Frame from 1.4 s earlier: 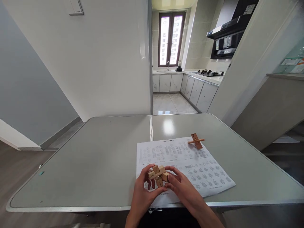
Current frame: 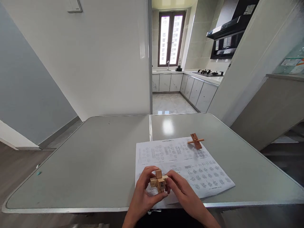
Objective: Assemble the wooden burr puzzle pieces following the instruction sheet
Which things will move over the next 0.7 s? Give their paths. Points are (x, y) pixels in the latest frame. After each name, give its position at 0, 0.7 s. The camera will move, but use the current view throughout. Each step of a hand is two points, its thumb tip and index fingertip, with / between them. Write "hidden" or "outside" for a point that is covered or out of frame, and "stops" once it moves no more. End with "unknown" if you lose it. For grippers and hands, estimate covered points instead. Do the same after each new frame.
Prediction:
light wooden burr puzzle: (159, 181) (182, 156)
left hand: (167, 194)/(159, 171) (163, 184)/(158, 164)
right hand: (167, 177)/(165, 187) (184, 159)/(183, 167)

